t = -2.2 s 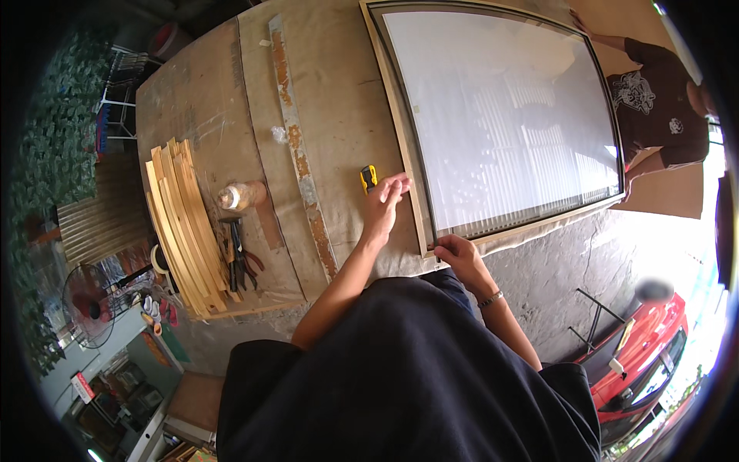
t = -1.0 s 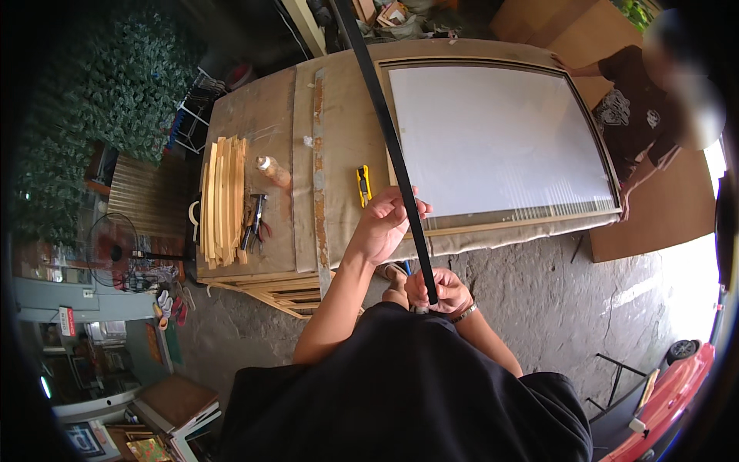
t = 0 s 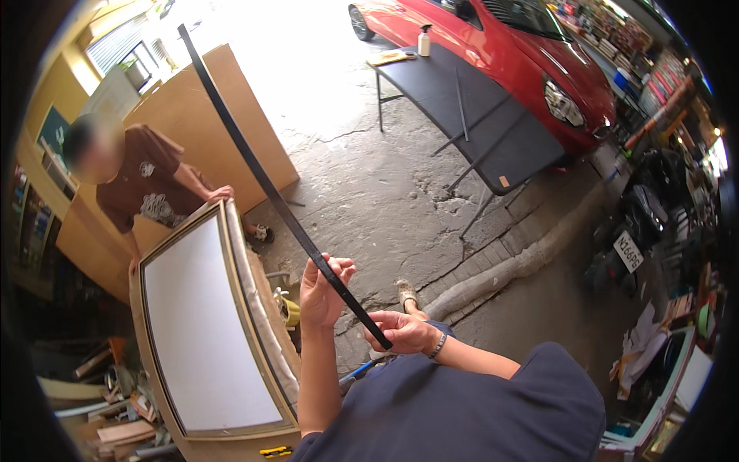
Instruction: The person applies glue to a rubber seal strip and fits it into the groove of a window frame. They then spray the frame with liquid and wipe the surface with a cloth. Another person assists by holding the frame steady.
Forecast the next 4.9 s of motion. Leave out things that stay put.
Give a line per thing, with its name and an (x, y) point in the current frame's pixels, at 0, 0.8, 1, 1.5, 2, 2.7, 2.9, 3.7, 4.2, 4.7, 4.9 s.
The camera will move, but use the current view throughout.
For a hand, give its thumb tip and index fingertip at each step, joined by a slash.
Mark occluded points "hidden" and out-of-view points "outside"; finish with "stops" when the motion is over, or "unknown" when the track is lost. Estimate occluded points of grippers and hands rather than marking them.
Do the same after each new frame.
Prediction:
black rubber seal strip: (268, 188) (412, 90) (420, 89) (433, 89) stops
black rubber seal strip: (462, 106) (462, 106) (462, 106) (462, 106) (462, 106) (458, 114) (452, 109) (448, 105) (448, 105) (446, 105) (452, 106)
left hand: (320, 274)/(321, 255) (341, 205)/(345, 208) (329, 223)/(334, 227) (333, 32)/(323, 29) (362, 72)/(364, 76) (355, 125)/(356, 130) (356, 136)/(357, 141) (387, 128)/(389, 134) (386, 86)/(385, 94) (390, 90)/(393, 102) (395, 101)/(398, 112)
right hand: (387, 332)/(358, 316) (435, 150)/(426, 139) (434, 135)/(428, 127) (430, 125)/(429, 122) (431, 130)/(419, 133) (470, 144)/(461, 150) (450, 140)/(440, 145) (437, 135)/(435, 142) (452, 155)/(449, 160) (439, 147)/(435, 152) (443, 145)/(439, 150)

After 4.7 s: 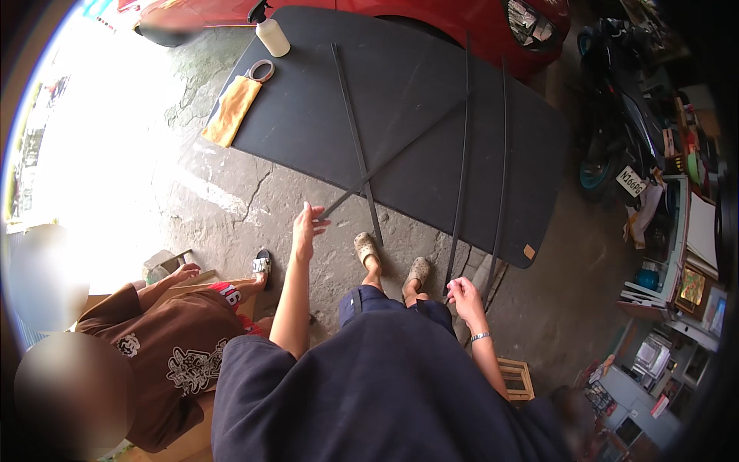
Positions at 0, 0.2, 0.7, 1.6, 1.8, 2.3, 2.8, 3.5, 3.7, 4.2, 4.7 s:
black rubber seal strip: (398, 154) (412, 156) (437, 163) (442, 194) (442, 194) (442, 194) hidden hidden hidden hidden hidden
white spray bottle with black trigger: (271, 35) (271, 35) (271, 35) (271, 35) (271, 35) (271, 35) (271, 35) (276, 53) (290, 54) (256, 117) (218, 320)
orange cloth: (231, 111) (231, 111) (231, 111) (231, 111) (231, 111) (231, 111) (247, 128) (217, 119) (227, 153) (213, 282) (262, 380)
left hand: (308, 203)/(323, 208) (335, 227)/(349, 232) (407, 259)/(417, 262) outside outside (328, 369)/(308, 371) (261, 158)/(249, 167) (222, 136)/(225, 126) (228, 181)/(232, 166) (220, 289)/(220, 275) (272, 388)/(263, 375)
right hand: (453, 282)/(449, 289) (456, 276)/(453, 283) (485, 286)/(481, 291) (479, 287)/(480, 302) (426, 294)/(426, 311) (371, 240)/(368, 257) (297, 65)/(321, 43) (283, 41)/(307, 16) (292, 40)/(304, 22) (254, 81)/(248, 75) (207, 319)/(207, 316)

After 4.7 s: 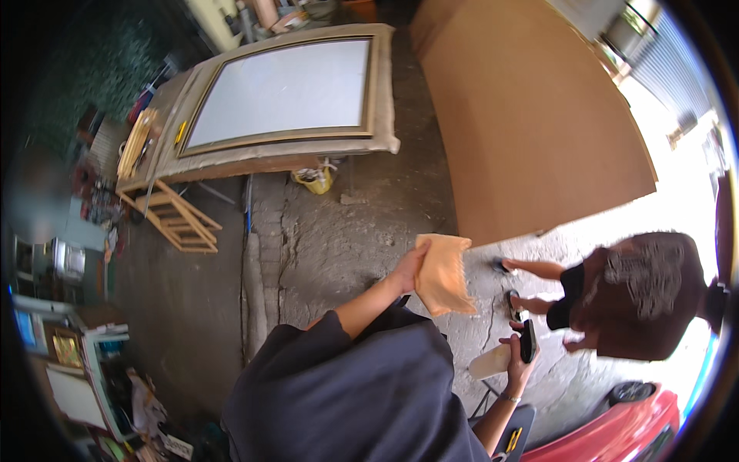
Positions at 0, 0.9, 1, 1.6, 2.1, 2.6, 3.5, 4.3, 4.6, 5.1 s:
white spray bottle with black trigger: (499, 359) (350, 104) (340, 94) (309, 91) (305, 96) (297, 96) (185, 100) stops
orange cloth: (443, 275) (281, 294) (291, 301) (286, 282) (248, 259) (239, 268) (155, 156) (264, 87) (325, 87) (274, 101)
left hand: (427, 242)/(442, 247) (255, 299)/(265, 297) (271, 296)/(281, 299) (269, 266)/(279, 278) (230, 242)/(241, 255) (224, 248)/(233, 261) (139, 162)/(152, 157) (191, 127)/(199, 132) (199, 146)/(200, 151) (219, 172)/(219, 176)
right hand: (514, 335)/(515, 327) (328, 86)/(332, 91) (318, 78)/(322, 84) (293, 83)/(297, 85) (292, 87)/(298, 89) (281, 86)/(291, 86) (177, 98)/(189, 90) (256, 89)/(263, 86) (319, 92)/(326, 83) (268, 109)/(270, 99)

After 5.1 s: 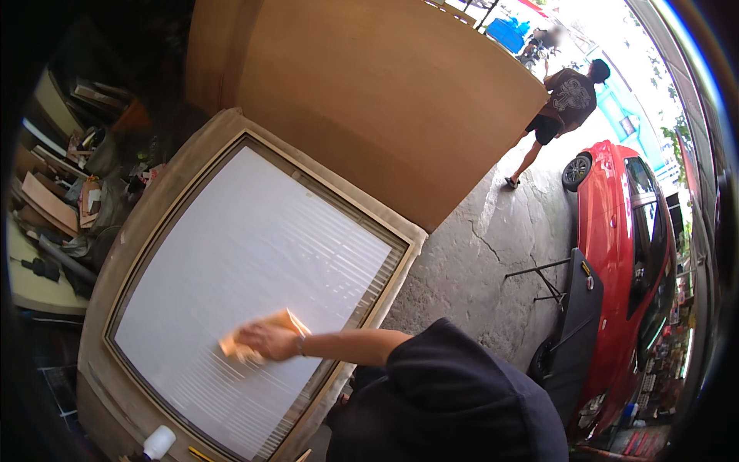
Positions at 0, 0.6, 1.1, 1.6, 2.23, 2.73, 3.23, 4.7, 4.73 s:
orange cloth: (261, 336) (299, 344) (279, 403) (277, 425) (268, 441) (262, 446) (266, 447) (267, 454) (267, 453)
left hand: (291, 434)/(288, 434) outside outside stops
right hand: (258, 347)/(241, 336) (311, 347)/(290, 354) (285, 403)/(275, 419) (272, 419)/(265, 433) (265, 433)/(260, 445) (261, 438)/(256, 448) (264, 442)/(257, 451) stops

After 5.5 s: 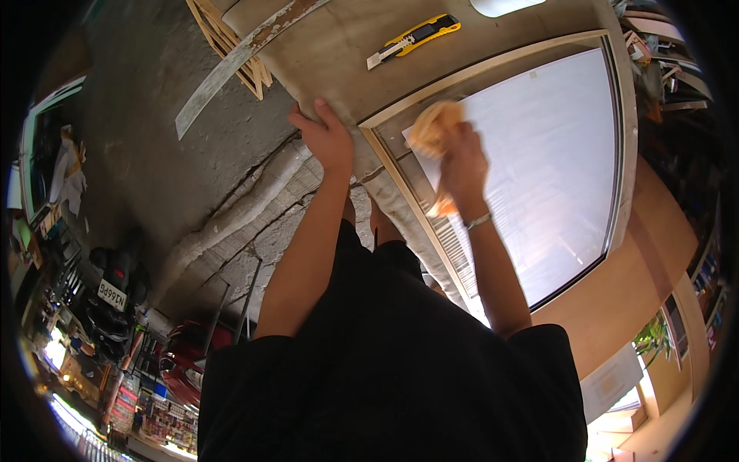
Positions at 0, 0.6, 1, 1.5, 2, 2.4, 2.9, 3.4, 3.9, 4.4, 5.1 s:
white spray bottle with black trigger: (506, 6) (506, 6) (506, 6) (506, 6) outside (494, 303) (484, 333) (479, 328) (478, 340) (477, 349) (490, 356)
orange cloth: (436, 139) (419, 143) (418, 141) (518, 268) (496, 315) (514, 293) (510, 327) (515, 337) (513, 337) (517, 353) (517, 360)
left hand: (322, 98)/(301, 100) (321, 99)/(302, 100) (318, 100)/(300, 99) (510, 3)/outside outside (516, 309)/(534, 295) (505, 338)/(517, 324) (501, 337)/(513, 323) (499, 344)/(512, 330) (500, 352)/(513, 333) (504, 357)/(509, 343)
right hand: (458, 146)/(447, 114) (445, 151)/(435, 124) (442, 151)/(435, 124) (536, 269)/(523, 250) (510, 328)/(509, 299) (528, 308)/(524, 283) (522, 334)/(524, 309) (524, 348)/(526, 321) (524, 345)/(522, 321) (527, 360)/(525, 335) (524, 366)/(522, 346)

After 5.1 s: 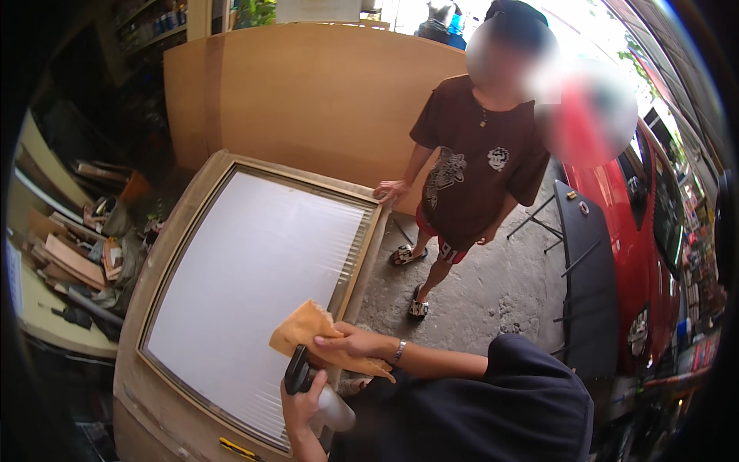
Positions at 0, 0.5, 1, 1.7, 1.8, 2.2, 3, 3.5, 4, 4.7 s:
white spray bottle with black trigger: (323, 400) (322, 402) (314, 405) (284, 405) (256, 414) (197, 442) (209, 446) stops
orange cloth: (320, 340) (304, 343) (294, 345) (302, 344) (301, 344) (310, 353) (328, 376) (323, 425) (337, 331) (326, 360)
left hand: (322, 371)/(315, 364) (316, 378)/(311, 372) (308, 382)/(300, 373) (280, 390)/(270, 376) (238, 402)/(230, 389) (181, 434)/(173, 436) (224, 459)/outside (292, 431)/(286, 407) outside outside
right hand: (315, 340)/(308, 349) (304, 348)/(295, 353) (292, 352)/(288, 359) (300, 342)/(292, 347) (299, 339)/(292, 346) (308, 342)/(304, 348) (328, 358)/(318, 361) (323, 434)/(319, 429) (343, 335)/(333, 336) (329, 366)/(322, 371)

